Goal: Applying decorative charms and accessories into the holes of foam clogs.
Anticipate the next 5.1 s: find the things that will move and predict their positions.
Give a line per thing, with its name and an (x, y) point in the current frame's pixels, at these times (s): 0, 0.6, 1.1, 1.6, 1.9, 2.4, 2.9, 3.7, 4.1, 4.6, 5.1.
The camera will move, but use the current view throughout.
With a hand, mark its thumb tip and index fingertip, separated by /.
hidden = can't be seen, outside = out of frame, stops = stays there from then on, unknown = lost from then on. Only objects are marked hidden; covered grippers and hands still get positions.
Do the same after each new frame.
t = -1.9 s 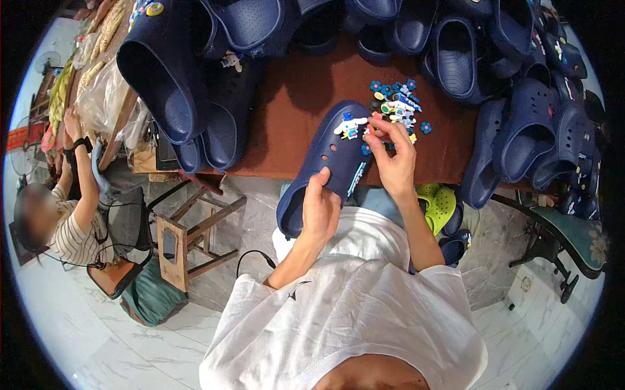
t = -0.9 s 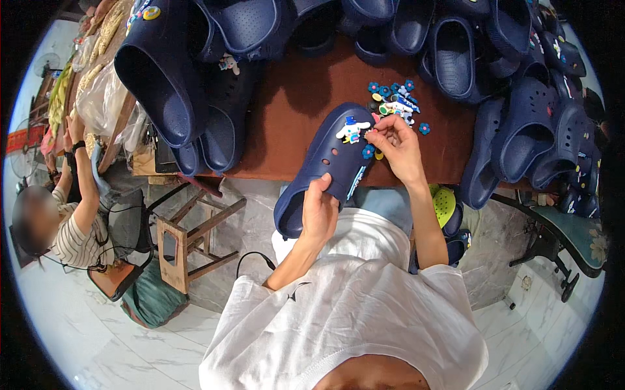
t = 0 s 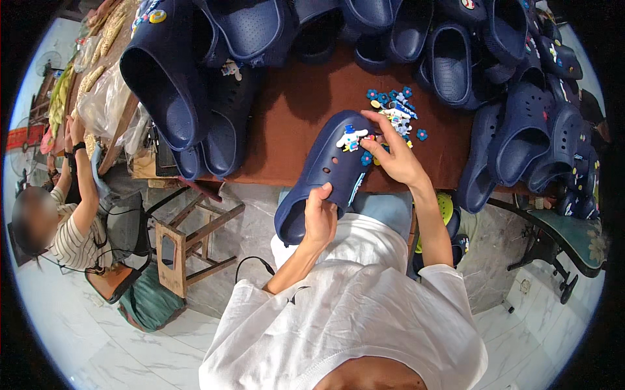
pink and yellow charm: (371, 138) (361, 133) (359, 133) (359, 135) (358, 134) (358, 134) (349, 132) (354, 135) (359, 133) (368, 138) (370, 140)
blue flower charm: hidden hidden hidden hidden hidden hidden hidden (394, 148) (378, 160) (337, 161) (332, 163)
left hand: (325, 184)/(334, 165) (316, 178)/(328, 159) (318, 178)/(330, 159) (314, 176)/(326, 159) (313, 174)/(327, 157) (313, 174)/(326, 157) (303, 171)/(317, 154) (304, 170)/(317, 156) (316, 172)/(324, 160) (323, 175)/(332, 164) (327, 174)/(333, 162)
right hand: (362, 143)/(363, 116) (358, 139)/(362, 124) (358, 139)/(360, 123) (368, 136)/(366, 123) (367, 138)/(365, 125) (367, 138)/(366, 126) (422, 146)/(419, 138) (391, 157)/(396, 146) (385, 158)/(382, 152) (343, 161)/(343, 156) (338, 163)/(340, 155)

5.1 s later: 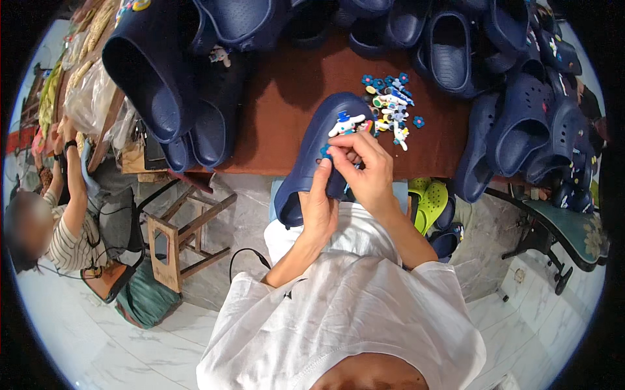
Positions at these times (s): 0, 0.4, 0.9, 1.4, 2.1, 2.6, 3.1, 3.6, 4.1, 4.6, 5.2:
navy foam clog: (319, 156) (320, 156) (320, 154) (322, 155) (322, 154) (323, 156) (322, 157) (324, 157) (329, 154) stops
pink and yellow charm: (365, 127) (362, 127) (357, 129) (348, 124) (358, 124) (363, 123) (370, 125) (372, 127) (377, 138) (381, 146) (386, 151)
blue flower charm: (326, 151) (320, 153) (316, 152) (312, 148) (321, 146) (326, 146) (337, 148) (339, 151) (333, 155) (338, 157) (343, 159)
small pale blue charm: hidden hidden hidden hidden hidden (400, 120) (356, 157) (331, 163) (324, 163) (327, 163) (331, 166)
left hand: (321, 162)/(327, 150) (319, 161)/(322, 151) (308, 160)/(317, 151) (292, 169)/(309, 154) (302, 169)/(314, 153) (310, 171)/(318, 156) (322, 173)/(328, 157) (326, 171)/(328, 159) (319, 164)/(324, 158) (321, 164)/(327, 160) (328, 170)/(333, 165)
right hand: (333, 151)/(335, 143) (328, 154)/(329, 147) (327, 166)/(322, 145) (344, 153)/(342, 144) (402, 122)/(404, 113) (404, 124)/(406, 119) (362, 162)/(361, 151) (340, 170)/(340, 162) (337, 176)/(336, 167) (338, 176)/(338, 168) (339, 176)/(342, 171)

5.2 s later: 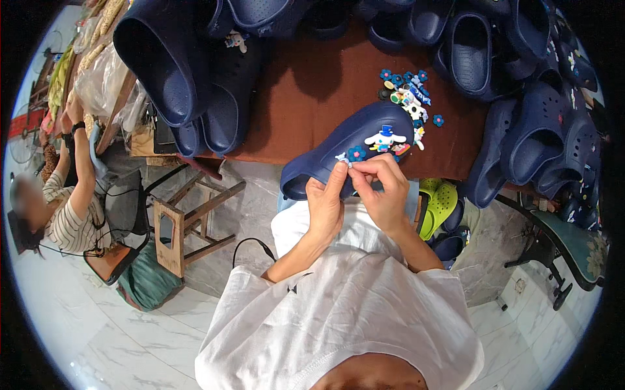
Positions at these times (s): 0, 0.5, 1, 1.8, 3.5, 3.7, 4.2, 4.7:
pink and yellow charm: (400, 148) (400, 149) (401, 154) (406, 152) (384, 129) (383, 130) (385, 137) (386, 135)
blue flower charm: (356, 153) (356, 155) (356, 159) (360, 155) (341, 138) stops
small pale blue charm: (344, 160) (343, 161) (345, 162) (349, 159) (332, 147) stops
left hand: (340, 164)/(346, 159) (341, 164)/(344, 160) (341, 165)/(344, 162) (354, 168)/(353, 156) (323, 143)/(338, 141) (322, 145)/(335, 139) (321, 145)/(339, 141) (321, 142)/(341, 140)
right hand: (351, 171)/(355, 166) (351, 172)/(355, 168) (350, 176)/(355, 171) (366, 164)/(366, 146) (402, 131)/(401, 119) (392, 122)/(389, 112) (378, 122)/(371, 108) (377, 119)/(370, 108)

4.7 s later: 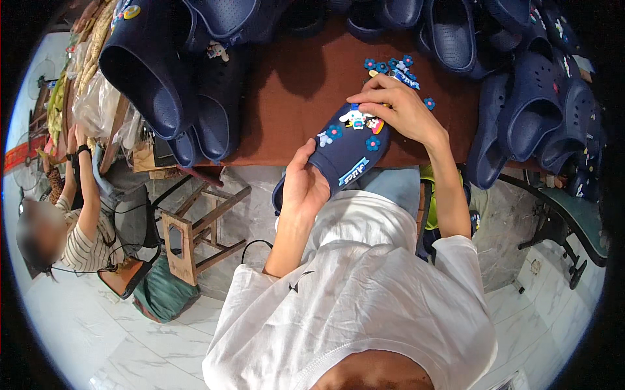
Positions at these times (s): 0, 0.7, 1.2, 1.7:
navy foam clog: (338, 154) (334, 144) (326, 148) (319, 142)
pink and yellow charm: (375, 125) (361, 109) (357, 107) (323, 99)
blue flower charm: (334, 132) (321, 125) (319, 124) (294, 127)
small pale blue charm: (324, 138) (313, 134) (311, 133) (287, 139)
left hand: (311, 140)/(331, 135) (312, 147)/(320, 133) (354, 161)/(342, 141) (334, 155)/(318, 139)
right hand: (364, 110)/(356, 100) (360, 167)/(365, 150) (350, 171)/(357, 144) (340, 194)/(356, 161)

